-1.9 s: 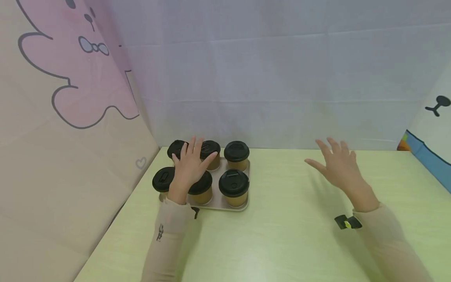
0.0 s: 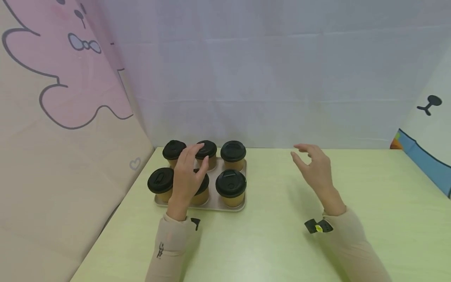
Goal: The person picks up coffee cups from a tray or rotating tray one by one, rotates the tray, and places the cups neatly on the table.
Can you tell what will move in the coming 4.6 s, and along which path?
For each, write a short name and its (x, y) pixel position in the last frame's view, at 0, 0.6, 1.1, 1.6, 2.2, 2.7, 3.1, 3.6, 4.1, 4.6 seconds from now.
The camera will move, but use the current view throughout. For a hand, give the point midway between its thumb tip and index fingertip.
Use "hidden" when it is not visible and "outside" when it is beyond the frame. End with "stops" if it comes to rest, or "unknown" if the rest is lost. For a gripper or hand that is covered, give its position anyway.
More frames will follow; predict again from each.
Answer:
brown paper coffee cup with black lid: (231, 188) (231, 188) (231, 188) (231, 188) (231, 188) (231, 188) (231, 188) (231, 188) (233, 184) (239, 179)
left hand: (204, 152) (202, 155) (196, 153) (196, 153) (193, 153) (194, 155) (194, 155) (195, 158) (197, 157) (201, 159)
right hand: (293, 150) (254, 160) (236, 174) (231, 179) (228, 185) (227, 188) (227, 188) (226, 188) (228, 183) (236, 177)

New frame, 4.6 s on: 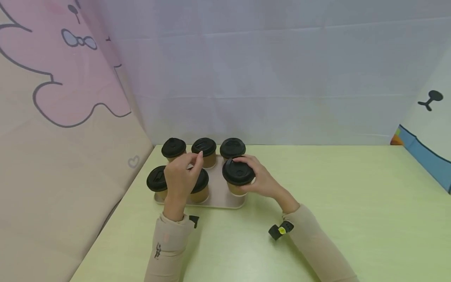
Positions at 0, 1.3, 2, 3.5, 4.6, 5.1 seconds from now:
brown paper coffee cup with black lid: (238, 177) (275, 154) (293, 154) (330, 153) (345, 155) (352, 155)
left hand: (199, 157) (207, 161) (207, 160) (211, 162) stops
right hand: (234, 175) (272, 153) (291, 153) (332, 148) (347, 148) (354, 149)

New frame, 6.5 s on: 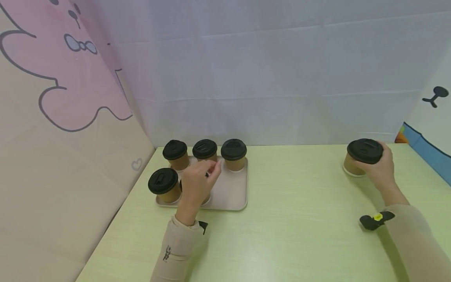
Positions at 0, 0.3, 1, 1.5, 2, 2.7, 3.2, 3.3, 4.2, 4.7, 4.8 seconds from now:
left hand: (217, 166) (218, 166) (218, 166) (218, 166) (218, 166) (220, 166) (221, 165) (221, 165) (226, 165) (231, 165) (232, 163)

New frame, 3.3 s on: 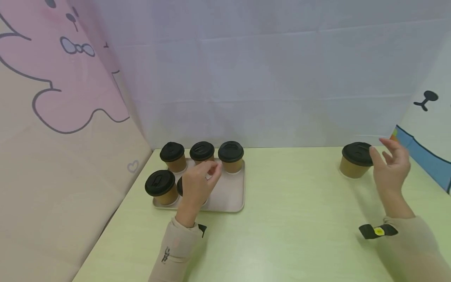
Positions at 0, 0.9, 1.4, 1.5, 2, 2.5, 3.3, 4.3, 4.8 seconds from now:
left hand: (218, 167) (223, 167) (227, 167) (229, 164) (231, 155) stops
right hand: (376, 142) (351, 149) (345, 151) (344, 151) (342, 150) (339, 150) (343, 152) stops

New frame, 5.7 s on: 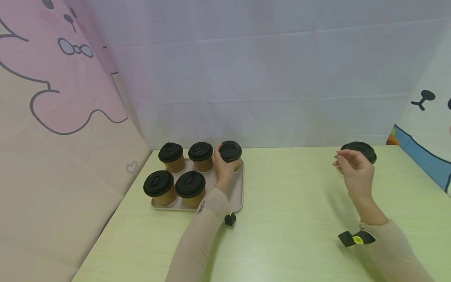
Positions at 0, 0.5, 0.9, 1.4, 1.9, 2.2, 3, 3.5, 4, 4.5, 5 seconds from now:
brown paper coffee cup with black lid: (230, 156) (232, 152) (237, 150) (246, 147) (266, 144) (280, 144) (301, 149) (301, 154) (301, 156) stops
left hand: (231, 152) (232, 147) (237, 145) (246, 142) (266, 138) (279, 139) (303, 144) (302, 149) (301, 151) stops
right hand: (337, 154) (338, 154) (338, 154) (339, 154) (348, 150) (355, 148) (360, 146) stops

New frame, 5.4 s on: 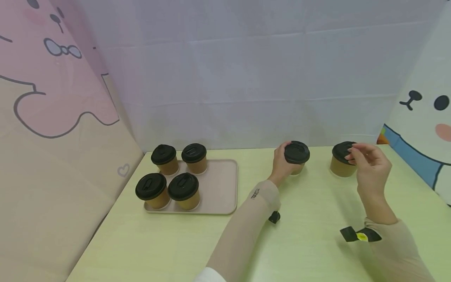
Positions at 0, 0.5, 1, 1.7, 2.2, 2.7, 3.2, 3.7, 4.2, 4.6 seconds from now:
left hand: (296, 153) (296, 152) (294, 152) (294, 149) (292, 149) (293, 150) (291, 151) (289, 153) (287, 158) (282, 164)
right hand: (352, 146) (351, 146) (349, 147) (348, 148) (347, 148) (345, 149) (344, 149) stops

